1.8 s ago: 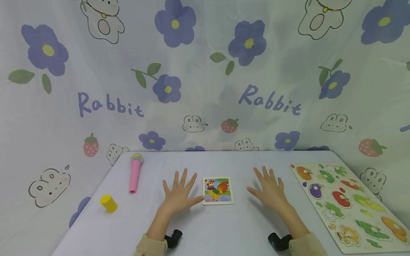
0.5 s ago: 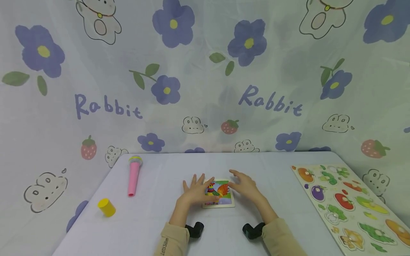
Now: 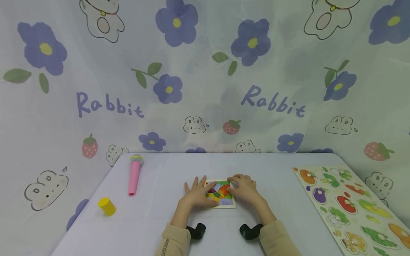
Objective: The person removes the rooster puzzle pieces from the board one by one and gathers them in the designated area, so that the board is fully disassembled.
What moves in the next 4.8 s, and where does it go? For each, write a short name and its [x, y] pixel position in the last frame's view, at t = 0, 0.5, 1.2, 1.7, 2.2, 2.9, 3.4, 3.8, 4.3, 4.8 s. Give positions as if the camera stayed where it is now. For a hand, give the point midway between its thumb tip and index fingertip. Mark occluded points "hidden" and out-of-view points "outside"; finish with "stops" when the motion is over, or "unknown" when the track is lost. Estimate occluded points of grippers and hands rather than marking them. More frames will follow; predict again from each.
green and orange puzzle piece: [226, 184] [226, 184] [226, 184] [226, 184] [226, 184] [226, 183] [228, 180] [239, 179] [251, 178] [260, 178]
right hand: [224, 186] [223, 187] [221, 186] [221, 187] [221, 186] [223, 184] [226, 180] [237, 179] [249, 177] [261, 176]

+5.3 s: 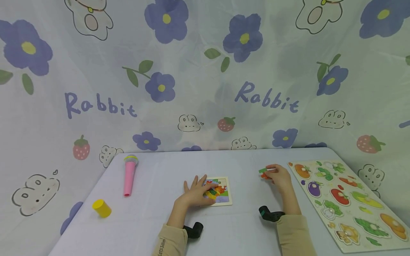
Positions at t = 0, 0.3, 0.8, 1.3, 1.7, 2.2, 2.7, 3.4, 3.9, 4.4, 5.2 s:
green and orange puzzle piece: [263, 173] [266, 173] [272, 173] [276, 176] stops
right hand: [264, 172] [268, 172] [274, 172] [277, 176] [279, 179] [281, 179] [267, 168] [249, 164] [236, 167] [227, 172] [217, 179]

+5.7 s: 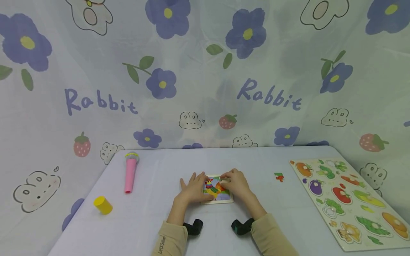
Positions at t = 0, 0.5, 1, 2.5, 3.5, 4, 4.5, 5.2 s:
light blue and green puzzle piece: [216, 180] [215, 179] [216, 179] [234, 169] [251, 166] [257, 166] [264, 165] [267, 174]
right hand: [217, 184] [216, 182] [217, 183] [236, 169] [253, 165] [260, 165] [267, 164] [270, 173]

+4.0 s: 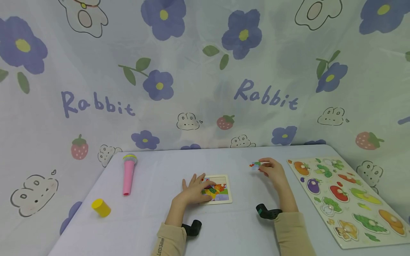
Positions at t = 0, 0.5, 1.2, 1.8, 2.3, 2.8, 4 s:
light blue and green puzzle piece: [255, 166] [262, 165] [265, 173] stops
right hand: [257, 164] [265, 164] [268, 173] [268, 175] [269, 174] [261, 167] [244, 165]

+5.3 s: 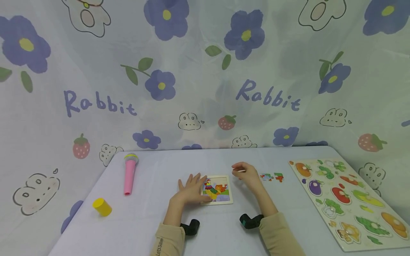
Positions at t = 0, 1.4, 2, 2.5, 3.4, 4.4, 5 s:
rooster head puzzle piece: [208, 181] [208, 181] [208, 182] [208, 180] [220, 172] [242, 168] [250, 167]
right hand: [230, 171] [211, 182] [207, 188] [205, 179] [219, 173] [241, 168] [249, 167]

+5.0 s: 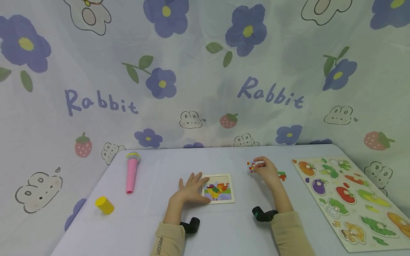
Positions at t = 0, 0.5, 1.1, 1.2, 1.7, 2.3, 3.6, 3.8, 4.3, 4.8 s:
rooster head puzzle piece: [252, 166] [258, 165] [257, 172] stops
right hand: [251, 166] [259, 164] [257, 171] [257, 172] [257, 173] [251, 169] [227, 179] [224, 185] [224, 189] [224, 188]

